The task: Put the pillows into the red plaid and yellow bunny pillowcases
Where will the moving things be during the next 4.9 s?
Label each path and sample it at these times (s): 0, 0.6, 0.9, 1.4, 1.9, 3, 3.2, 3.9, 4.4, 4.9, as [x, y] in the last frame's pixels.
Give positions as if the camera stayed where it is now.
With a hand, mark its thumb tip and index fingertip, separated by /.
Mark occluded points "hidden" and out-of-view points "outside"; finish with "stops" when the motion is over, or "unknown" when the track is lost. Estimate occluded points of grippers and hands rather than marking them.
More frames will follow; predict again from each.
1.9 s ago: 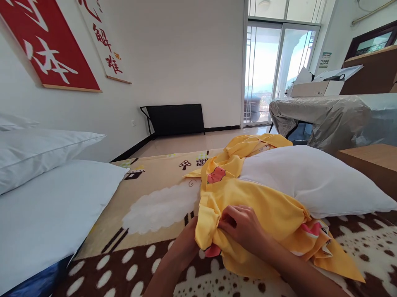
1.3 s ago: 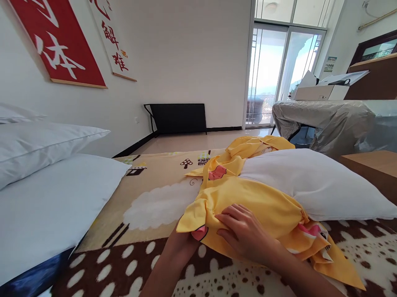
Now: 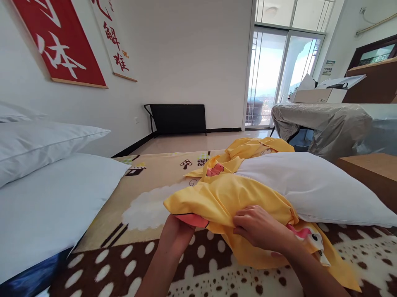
yellow bunny pillowcase: [248, 200] [250, 211] [253, 211] [255, 210] [257, 211] [254, 213] [256, 212] [251, 203] [256, 213] [255, 213]
right hand: [235, 230]/[243, 234] [196, 207]/[203, 215] [205, 213]/[211, 217] [207, 203]/[213, 209] [206, 208]/[210, 212] [205, 206]/[209, 212] [200, 225]/[210, 220] [213, 227]/[222, 227] [203, 210]/[206, 216] [203, 204]/[208, 210]

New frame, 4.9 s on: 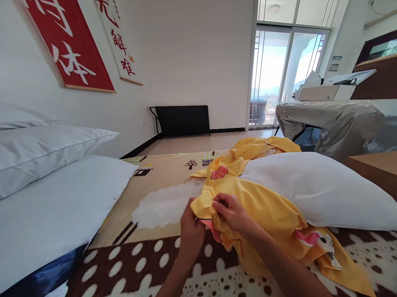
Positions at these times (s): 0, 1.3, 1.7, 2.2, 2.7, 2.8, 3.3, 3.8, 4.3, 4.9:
yellow bunny pillowcase: [262, 213] [254, 207] [223, 216] [212, 223] [216, 218] [211, 220] [217, 211] [221, 206] [227, 201] [221, 200]
white pillow: [310, 189] [310, 189] [304, 201] [306, 220] [294, 231] [290, 228] [286, 214] [289, 217] [294, 217] [292, 214]
left hand: [207, 212]/[206, 205] [193, 200]/[191, 195] [169, 200]/[167, 197] [163, 202]/[162, 200] [147, 210]/[147, 207] [149, 208]/[147, 208] [150, 202]/[154, 201] [207, 222]/[208, 208] [207, 206]/[206, 211] [218, 210]/[210, 222]
right hand: [210, 203]/[215, 209] [212, 211]/[208, 210] [234, 193]/[243, 195] [226, 221]/[222, 209] [234, 206]/[234, 202] [225, 199]/[227, 195] [229, 177]/[232, 176] [234, 170]/[235, 171] [234, 169]/[238, 172] [230, 191]/[230, 186]

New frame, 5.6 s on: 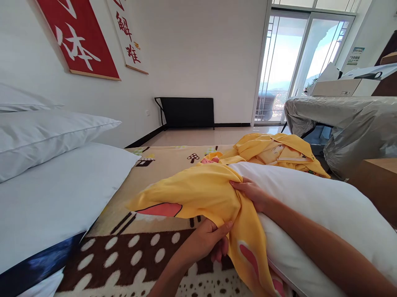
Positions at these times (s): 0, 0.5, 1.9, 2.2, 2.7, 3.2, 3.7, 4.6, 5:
yellow bunny pillowcase: [220, 200] [218, 204] [183, 205] [195, 201] [200, 198] [197, 197] [198, 202] [208, 204] [207, 200]
white pillow: [303, 223] [301, 223] [259, 245] [276, 246] [282, 245] [286, 245] [285, 247] [281, 241] [278, 242]
left hand: [233, 224]/[226, 254] [203, 197]/[203, 211] [170, 194]/[172, 195] [188, 205]/[184, 220] [186, 193]/[186, 214] [185, 201]/[172, 229] [191, 207]/[186, 212] [194, 216]/[194, 216] [198, 227]/[199, 231]
right hand: [227, 183]/[226, 182] [224, 188]/[222, 188] [183, 240]/[177, 223] [212, 209]/[200, 199] [211, 208]/[205, 191] [211, 236]/[196, 211] [214, 252]/[193, 224] [244, 179]/[250, 178] [239, 183]/[238, 185]

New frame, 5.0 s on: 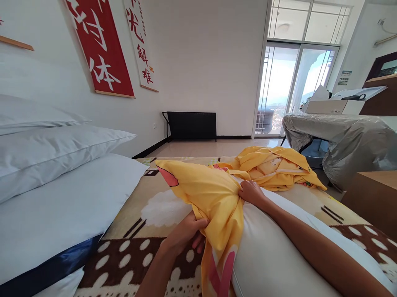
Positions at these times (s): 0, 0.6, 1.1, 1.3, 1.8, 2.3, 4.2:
yellow bunny pillowcase: [214, 205] [193, 192] [209, 215] [215, 219] [199, 229] [193, 232] [187, 235]
white pillow: [278, 246] [294, 245] [297, 211] [295, 209] [309, 217] [312, 222] [307, 229]
left hand: [208, 226]/[208, 230] [221, 243]/[217, 255] outside [178, 258]/[186, 242] [150, 203]/[143, 185] [129, 205]/[134, 201] [136, 223]/[126, 195]
right hand: [242, 191]/[241, 193] [234, 174]/[226, 173] [248, 240]/[253, 249] [250, 234]/[251, 238] [254, 277]/[257, 273] outside/[261, 286] [262, 152]/[252, 150]

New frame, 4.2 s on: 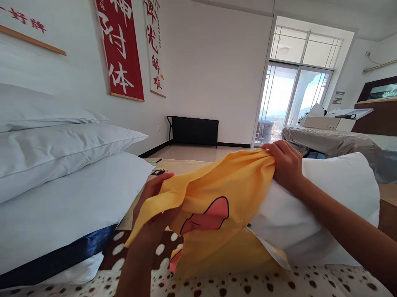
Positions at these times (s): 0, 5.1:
yellow bunny pillowcase: [217, 210] [218, 223]
white pillow: [307, 210] [307, 220]
right hand: [272, 153]/[264, 151] [232, 157]/[234, 165]

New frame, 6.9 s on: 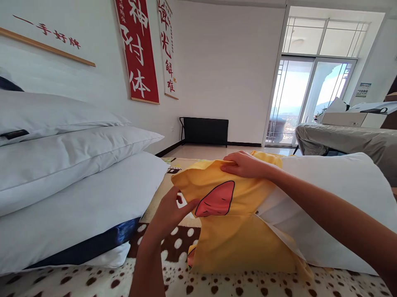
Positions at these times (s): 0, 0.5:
white pillow: [316, 210] [328, 213]
left hand: [197, 200]/[193, 191] [197, 192]/[186, 188]
right hand: [221, 168]/[233, 171] [215, 186]/[226, 189]

